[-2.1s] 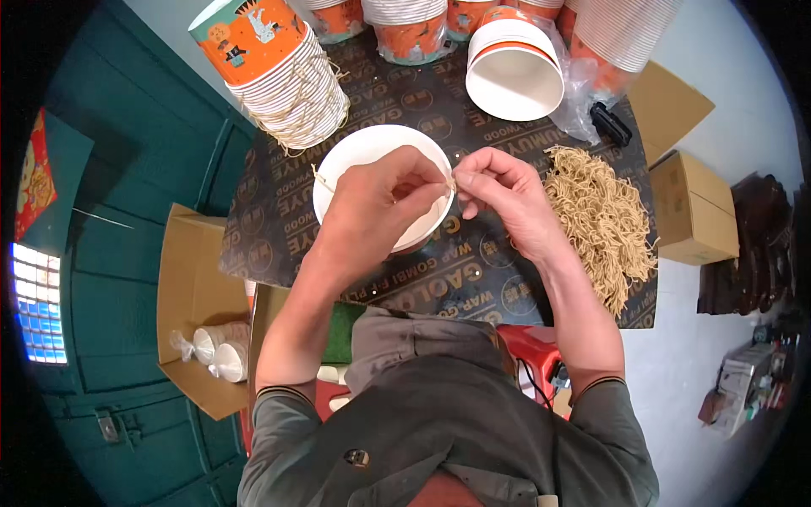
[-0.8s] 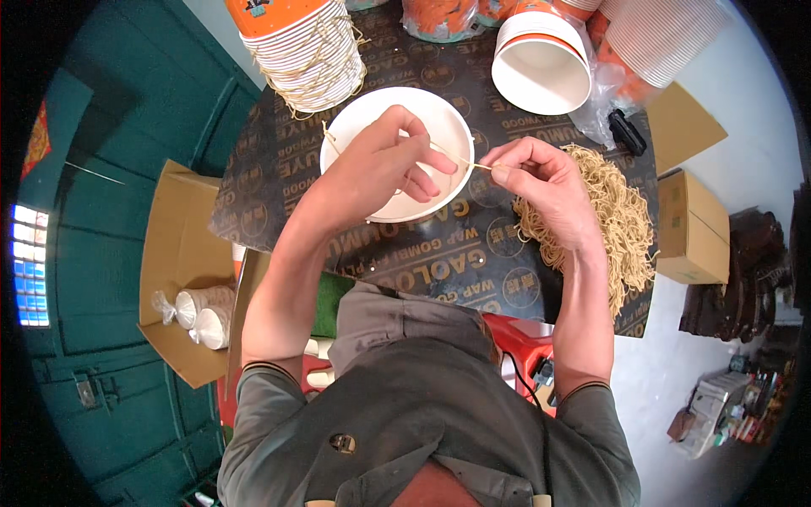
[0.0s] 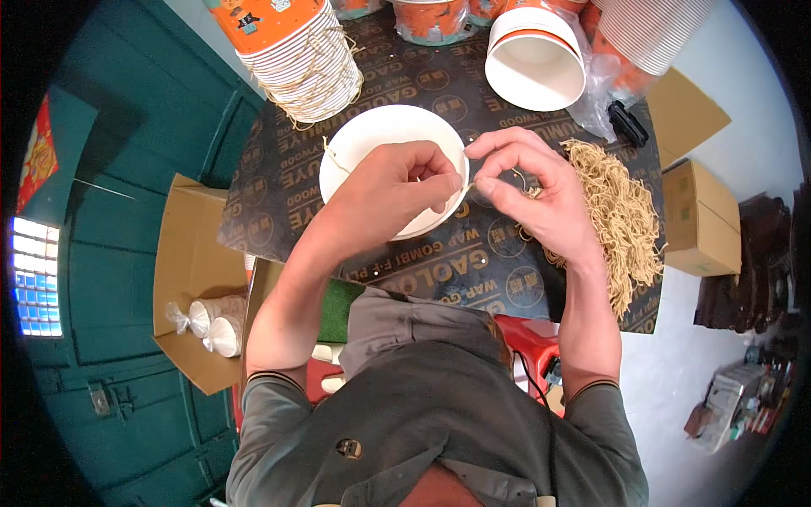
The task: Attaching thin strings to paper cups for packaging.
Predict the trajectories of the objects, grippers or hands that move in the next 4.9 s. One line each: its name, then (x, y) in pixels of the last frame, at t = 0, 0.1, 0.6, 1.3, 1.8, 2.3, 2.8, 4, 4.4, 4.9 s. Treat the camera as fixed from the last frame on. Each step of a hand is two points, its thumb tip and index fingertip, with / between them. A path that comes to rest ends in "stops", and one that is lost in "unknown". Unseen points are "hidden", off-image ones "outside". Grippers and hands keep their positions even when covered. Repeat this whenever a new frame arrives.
orange printed paper cup: (394, 167) (393, 167) (408, 139) (393, 143) (384, 146) (401, 121) (397, 126) (422, 125) stops
thin tan string: (461, 190) (459, 189) (443, 190) (442, 182) (443, 190) (425, 167) (431, 175) (436, 165) stops
left hand: (455, 182)/(447, 193) (456, 181)/(449, 192) (436, 176)/(424, 179) (432, 178)/(433, 191) (433, 201)/(440, 204) (411, 179)/(410, 178) (422, 178)/(432, 175) (425, 173)/(421, 173) (428, 170)/(424, 166) (427, 172)/(424, 166)
right hand: (487, 186)/(487, 181) (481, 192)/(482, 184) (457, 204)/(462, 195) (459, 196)/(461, 185) (453, 201)/(455, 190) (448, 183)/(450, 175) (439, 188)/(440, 179) (450, 176)/(449, 161) (453, 175)/(452, 160) (456, 171)/(455, 160)

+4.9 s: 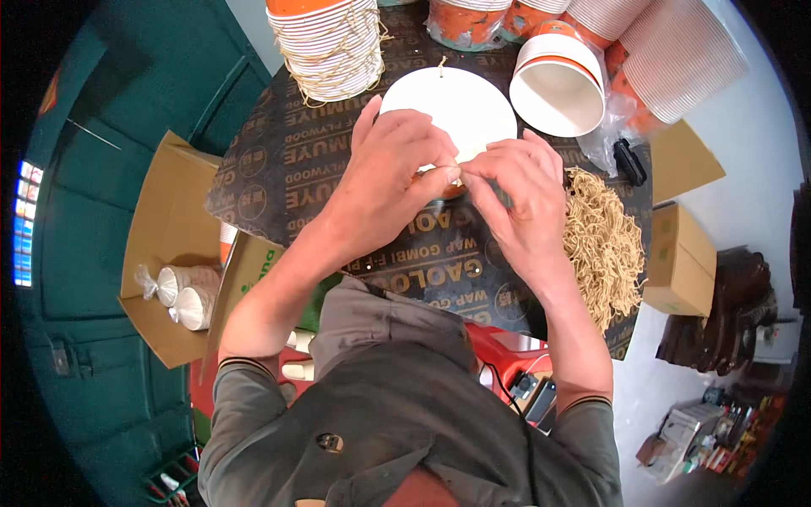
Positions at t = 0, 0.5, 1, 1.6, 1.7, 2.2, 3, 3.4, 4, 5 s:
orange printed paper cup: (449, 127) (447, 126) (457, 132) (456, 132) (457, 132) (463, 134) (467, 136) (469, 134) (440, 163) outside
thin tan string: (457, 169) (456, 174) (459, 178) (465, 179) (464, 177) (467, 183) (475, 190) (486, 189) (468, 177) outside
left hand: (445, 176)/(442, 169) (444, 180)/(443, 169) (452, 179)/(445, 178) (452, 185)/(448, 178) (453, 185)/(449, 178) (451, 188)/(449, 181) (454, 178)/(450, 174) (449, 180)/(450, 174) (418, 190)/(399, 175) outside
right hand: (473, 180)/(475, 169) (473, 180)/(477, 174) (482, 190)/(486, 177) (473, 194)/(480, 184) (473, 194)/(478, 183) (479, 191)/(485, 189) (505, 198)/(508, 195) (517, 185)/(521, 167) (483, 191)/(486, 178) (449, 176)/(443, 167)

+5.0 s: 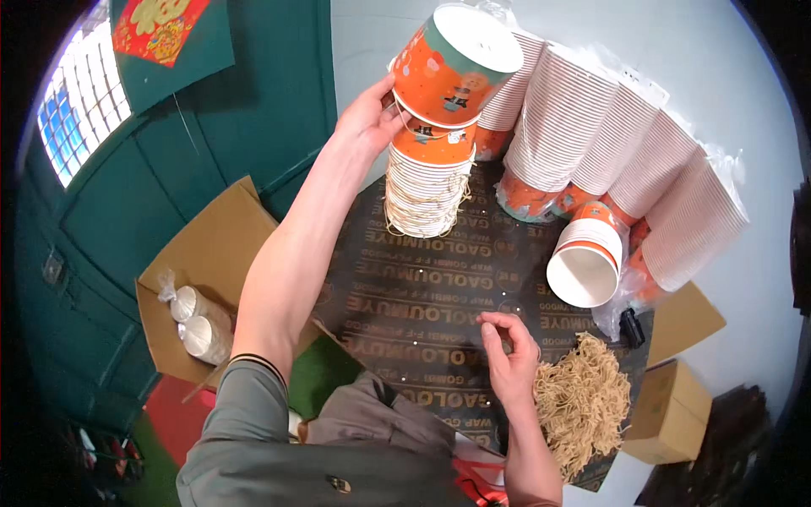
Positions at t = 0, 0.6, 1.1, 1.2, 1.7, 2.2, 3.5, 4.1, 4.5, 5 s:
orange printed paper cup: (451, 68) (455, 88) (440, 115) (435, 131) stops
thin tan string: (408, 127) (446, 158) (447, 181) (447, 181) hidden hidden hidden hidden hidden hidden
orange printed paper cup: (583, 275) (583, 275) (583, 275) (583, 275) (586, 277) (515, 303) (475, 326) stops
left hand: (391, 74)/(399, 77) (453, 59)/(413, 18) (433, 115)/(403, 67) (427, 143)/(391, 101) (474, 290)/(477, 283) (476, 289)/(477, 278) (413, 426)/(420, 420) (431, 441)/(433, 437) (429, 445)/(432, 441) (430, 448)/(433, 444)
right hand: (488, 326)/(485, 318) (463, 337)/(461, 328) (496, 327)/(498, 319) (555, 303)/(559, 295) (615, 264)/(615, 252) (561, 291)/(568, 282) (540, 354)/(547, 352) (556, 370)/(563, 368) (575, 354)/(579, 353) (566, 407)/(572, 396)

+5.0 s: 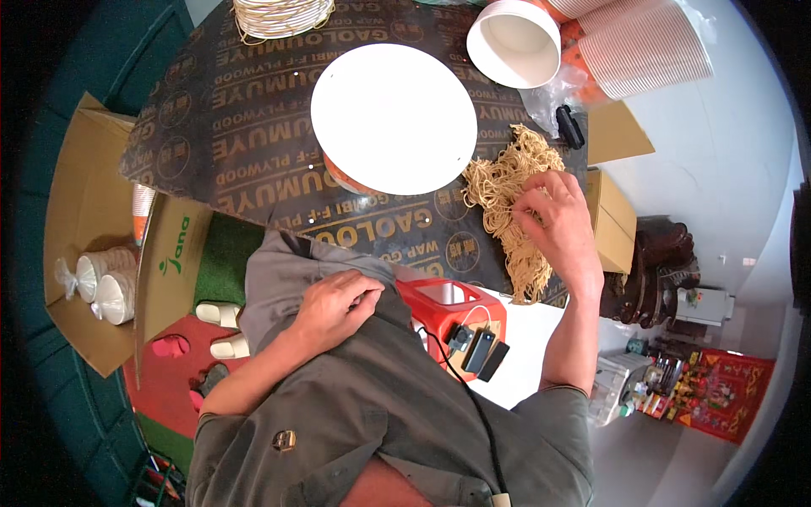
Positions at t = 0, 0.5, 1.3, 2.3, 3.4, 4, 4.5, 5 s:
orange printed paper cup: (393, 120) (393, 120) (393, 120) (393, 120) (379, 96) (362, 87) (364, 83) (359, 94)
thin tan string: hidden (629, 195) (445, 252) (442, 254) (476, 204) (422, 106) (432, 114) (440, 122)
left hand: (375, 295)/(376, 289) (440, 286)/(456, 253) (388, 287)/(390, 288) (428, 257)/(424, 259) (420, 149)/(416, 129) (391, 126)/(392, 85) (409, 135)/(408, 88) (426, 116)/(421, 105)
right hand: (522, 217)/(527, 203) (682, 148)/(664, 143) (469, 256)/(472, 253) (446, 269)/(450, 250) (485, 159)/(486, 154) (434, 123)/(448, 115) (437, 122)/(451, 115) (443, 129)/(453, 121)

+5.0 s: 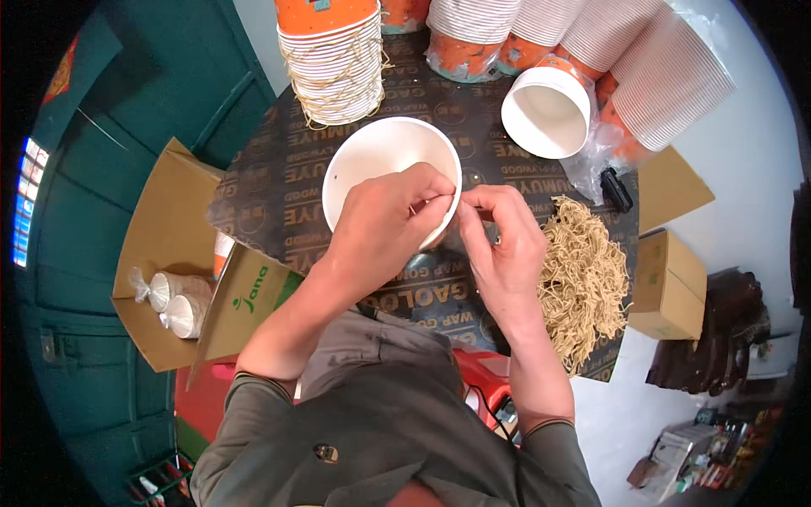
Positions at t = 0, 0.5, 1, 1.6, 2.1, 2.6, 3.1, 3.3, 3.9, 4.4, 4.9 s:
orange printed paper cup: (392, 181) (404, 183) (412, 188) (418, 193) (417, 208) (410, 213) (346, 381) (361, 356) (351, 353) stops
thin tan string: (459, 203) (491, 267) (506, 278) (521, 273) (498, 255) (472, 311) (435, 309) (441, 292) (438, 302) (426, 314) (436, 317)
left hand: (443, 199)/(442, 189) (468, 184)/(462, 179) (472, 204)/(481, 178) (488, 208)/(488, 204) (483, 224)/(482, 226) (494, 230)/(485, 239) (405, 394)/(408, 387) (408, 362)/(412, 362) (391, 347)/(400, 352) (398, 354)/(406, 358) (398, 362)/(404, 368)
right hand: (463, 209)/(470, 201) (478, 196)/(481, 181) (481, 194)/(480, 189) (519, 198)/(519, 171) (486, 177)/(482, 163) (454, 250)/(475, 209) (399, 402)/(401, 351) (397, 377)/(412, 341) (409, 352)/(413, 346) (391, 304)/(371, 272) (429, 358)/(422, 347)

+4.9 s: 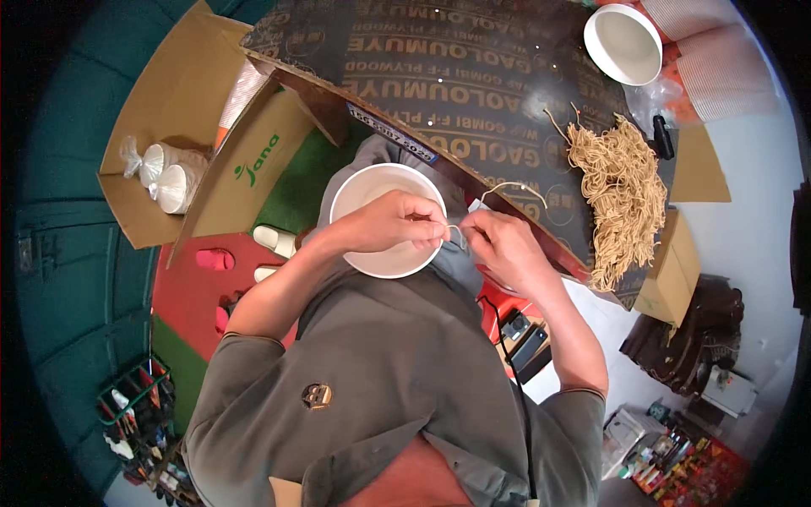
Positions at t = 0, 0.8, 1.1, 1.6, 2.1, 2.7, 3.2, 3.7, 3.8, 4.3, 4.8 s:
thin tan string: (492, 189) (470, 179) (454, 176) (413, 192) (420, 196) (447, 216) (452, 221) (452, 225) (450, 221) (438, 201) (441, 208)
left hand: (442, 231)/(444, 241) (441, 249)/(438, 256) (440, 248)/(439, 256) (437, 233)/(442, 240) (433, 222)/(441, 229) (442, 233)/(444, 207) (448, 234)/(445, 218) (443, 228)/(443, 227) (440, 238)/(444, 231) (440, 238)/(444, 237) (444, 231)/(446, 233)
right hand: (473, 235)/(466, 221) (455, 196)/(438, 190) (459, 173)/(448, 192) (437, 187)/(432, 172) (443, 234)/(446, 216) (455, 238)/(454, 226) (458, 227)/(456, 226) (464, 229)/(463, 211) (454, 236)/(455, 222) (466, 206)/(466, 187) (456, 245)/(461, 233)

